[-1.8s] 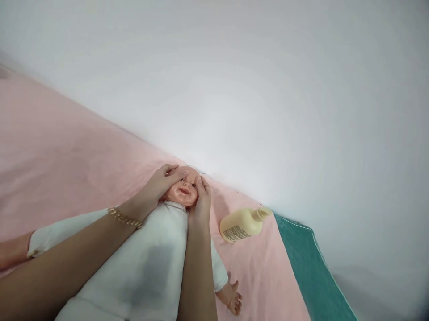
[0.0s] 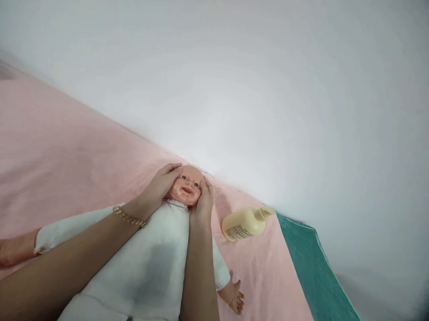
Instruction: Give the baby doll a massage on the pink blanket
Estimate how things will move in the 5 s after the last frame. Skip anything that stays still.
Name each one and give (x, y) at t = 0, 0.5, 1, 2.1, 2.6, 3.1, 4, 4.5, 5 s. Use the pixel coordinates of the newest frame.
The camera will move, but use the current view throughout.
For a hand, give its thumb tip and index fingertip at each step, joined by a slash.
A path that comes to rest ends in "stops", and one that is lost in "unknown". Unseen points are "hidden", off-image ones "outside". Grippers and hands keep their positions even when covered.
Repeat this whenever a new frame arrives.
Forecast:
baby doll in white outfit: (151, 262) (153, 261) (157, 252) (152, 261) stops
left hand: (185, 168)/(185, 167) (186, 166)/(188, 169) (178, 191)/(176, 174) (176, 188)/(174, 170) (181, 192)/(174, 169) (178, 189)/(176, 170) (180, 193)/(176, 171) (176, 183)/(176, 170) (179, 188)/(176, 169)
right hand: (202, 179)/(203, 177) (201, 183)/(202, 175) (202, 195)/(205, 186) (195, 194)/(204, 183) (190, 195)/(204, 185) (192, 196)/(204, 185) (186, 196)/(204, 185) (195, 195)/(204, 185) (191, 195)/(204, 184)

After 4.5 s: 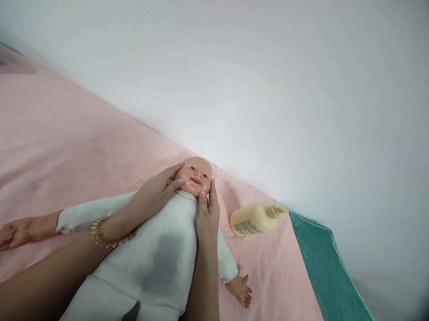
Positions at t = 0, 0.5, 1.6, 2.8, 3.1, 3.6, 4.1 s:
left hand: (184, 176)/(185, 162) (188, 180)/(185, 162) (183, 175)/(183, 163) (181, 175)/(183, 162) (190, 184)/(186, 163) (186, 183)/(183, 163) (181, 175)/(184, 163)

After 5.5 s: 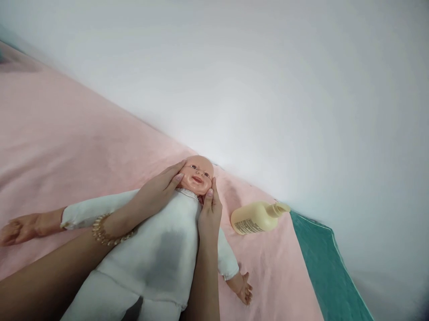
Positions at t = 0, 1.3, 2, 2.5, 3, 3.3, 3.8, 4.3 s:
baby doll in white outfit: (163, 245) (164, 231) (164, 231) (164, 231) (164, 231) (164, 231) (154, 238) (160, 234)
left hand: (181, 172)/(185, 161) (280, 206)/(275, 218) (277, 205)/(269, 219) (235, 231)/(245, 200) (188, 239)/(197, 194) (150, 188)/(164, 163) (153, 177)/(168, 185) (178, 267)/(198, 261)
right hand: (212, 187)/(214, 176) (295, 228)/(298, 207) (291, 225)/(296, 209) (217, 204)/(214, 177) (216, 232)/(191, 187) (164, 235)/(173, 196) (145, 234)/(165, 195) (172, 268)/(205, 210)

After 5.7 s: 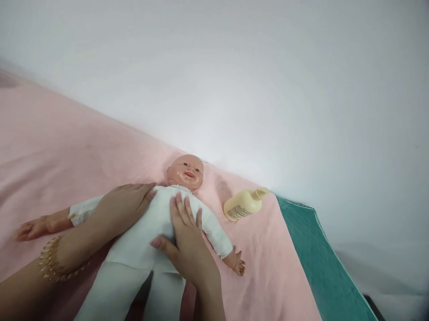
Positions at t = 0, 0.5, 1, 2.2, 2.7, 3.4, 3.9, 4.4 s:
left hand: (153, 191)/(154, 188) (175, 233)/(186, 223) unknown
right hand: (154, 234)/(174, 198) (176, 264)/(199, 206) (175, 266)/(197, 206) (135, 260)/(145, 213) (167, 248)/(194, 203) (176, 271)/(198, 207) (178, 265)/(198, 207) (145, 288)/(156, 223)

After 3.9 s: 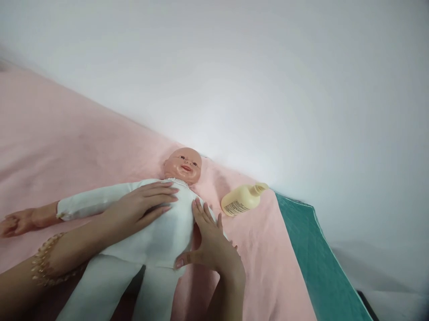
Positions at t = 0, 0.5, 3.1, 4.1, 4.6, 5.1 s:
baby doll in white outfit: (156, 223) (154, 224) (151, 234) stops
left hand: (169, 206)/(177, 200) (141, 189)/(154, 182) (94, 195)/(95, 181) (137, 237)/(151, 230) unknown
right hand: (172, 259)/(195, 201) (135, 281)/(150, 215) unknown

